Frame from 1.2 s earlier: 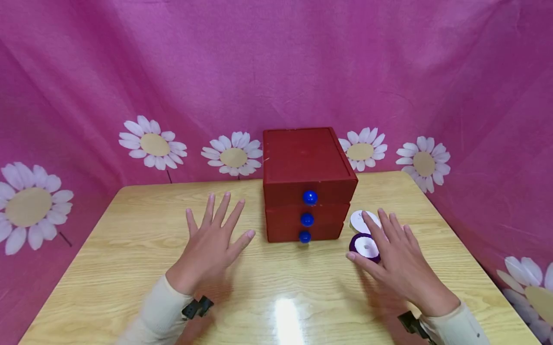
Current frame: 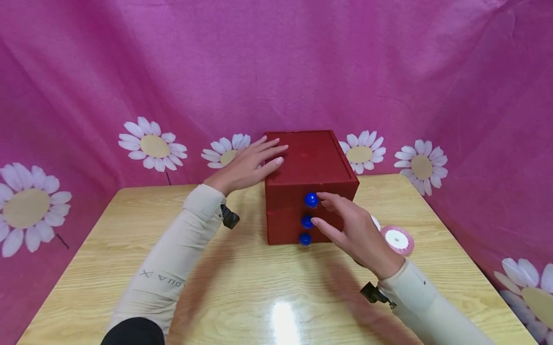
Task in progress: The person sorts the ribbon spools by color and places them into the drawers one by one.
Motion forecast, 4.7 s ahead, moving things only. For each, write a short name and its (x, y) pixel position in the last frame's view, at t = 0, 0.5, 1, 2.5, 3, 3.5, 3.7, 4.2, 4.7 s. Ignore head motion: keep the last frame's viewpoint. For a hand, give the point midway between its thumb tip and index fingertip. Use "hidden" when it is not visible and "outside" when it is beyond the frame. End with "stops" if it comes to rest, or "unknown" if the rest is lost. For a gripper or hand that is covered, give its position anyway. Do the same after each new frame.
red top drawer with blue knob: (311, 195) (311, 195) (312, 195) (313, 202) (314, 206) (315, 208) (316, 208) stops
right hand: (317, 209) (310, 203) (310, 201) (313, 211) (315, 220) (315, 225) (315, 227) (316, 229) (318, 233)

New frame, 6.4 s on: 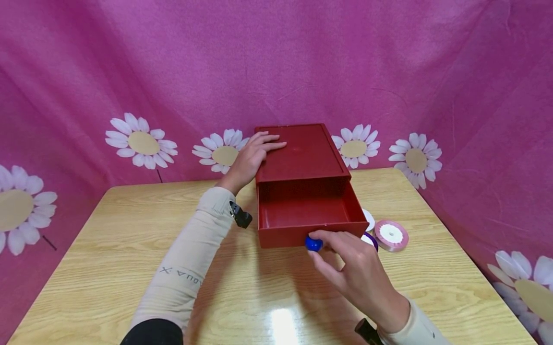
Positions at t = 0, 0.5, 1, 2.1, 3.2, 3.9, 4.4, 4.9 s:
purple ribbon spool: (367, 242) (367, 242) (367, 242) (367, 242) (367, 242) (358, 249) stops
right hand: (312, 244) (313, 246) (313, 248) (329, 263) (354, 241) (351, 240) stops

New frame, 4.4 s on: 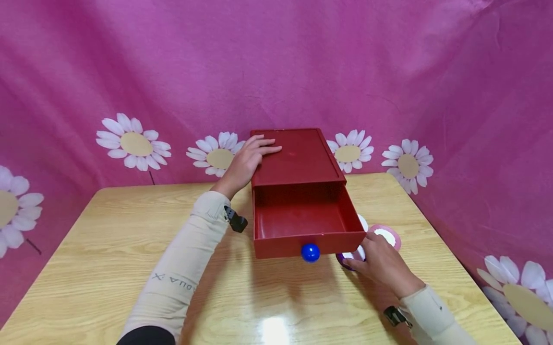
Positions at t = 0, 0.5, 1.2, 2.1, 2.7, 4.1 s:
purple ribbon spool: (353, 253) (352, 253) (353, 252) (359, 250) (365, 243) (380, 218)
right hand: (346, 244) (344, 245) (345, 244) (349, 244) (354, 237) (371, 215)

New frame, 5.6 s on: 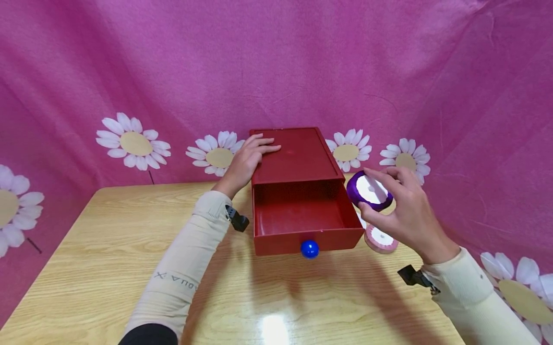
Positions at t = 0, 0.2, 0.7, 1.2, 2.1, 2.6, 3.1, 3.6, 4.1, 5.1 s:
purple ribbon spool: (371, 191) (365, 190) (348, 191) (330, 192) (304, 201) (302, 205) (303, 209) stops
right hand: (363, 190) (358, 189) (342, 190) (325, 192) (301, 203) (301, 206) (303, 212) stops

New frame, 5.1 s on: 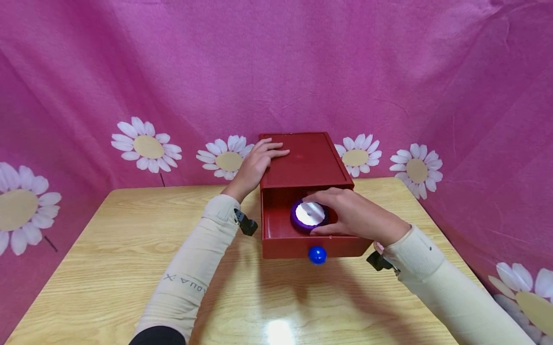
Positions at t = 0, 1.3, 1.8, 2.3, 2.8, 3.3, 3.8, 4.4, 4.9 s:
right hand: (310, 216) (316, 211) (322, 213) (325, 221) (329, 236) (329, 258) (326, 264) (321, 264) (316, 264)

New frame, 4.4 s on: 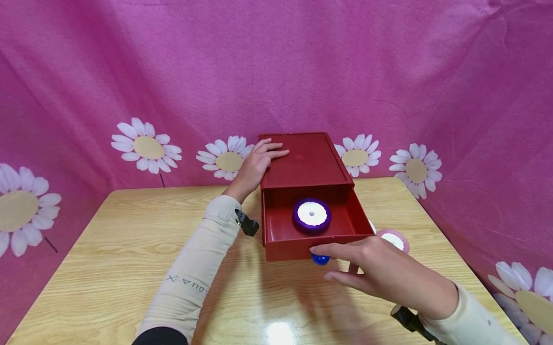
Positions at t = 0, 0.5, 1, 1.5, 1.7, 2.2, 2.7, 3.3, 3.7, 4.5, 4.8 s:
right hand: (322, 264) (317, 263) (315, 260) (314, 256) (314, 254) (314, 247) (314, 242) (316, 243) (317, 241) (316, 239) (314, 233)

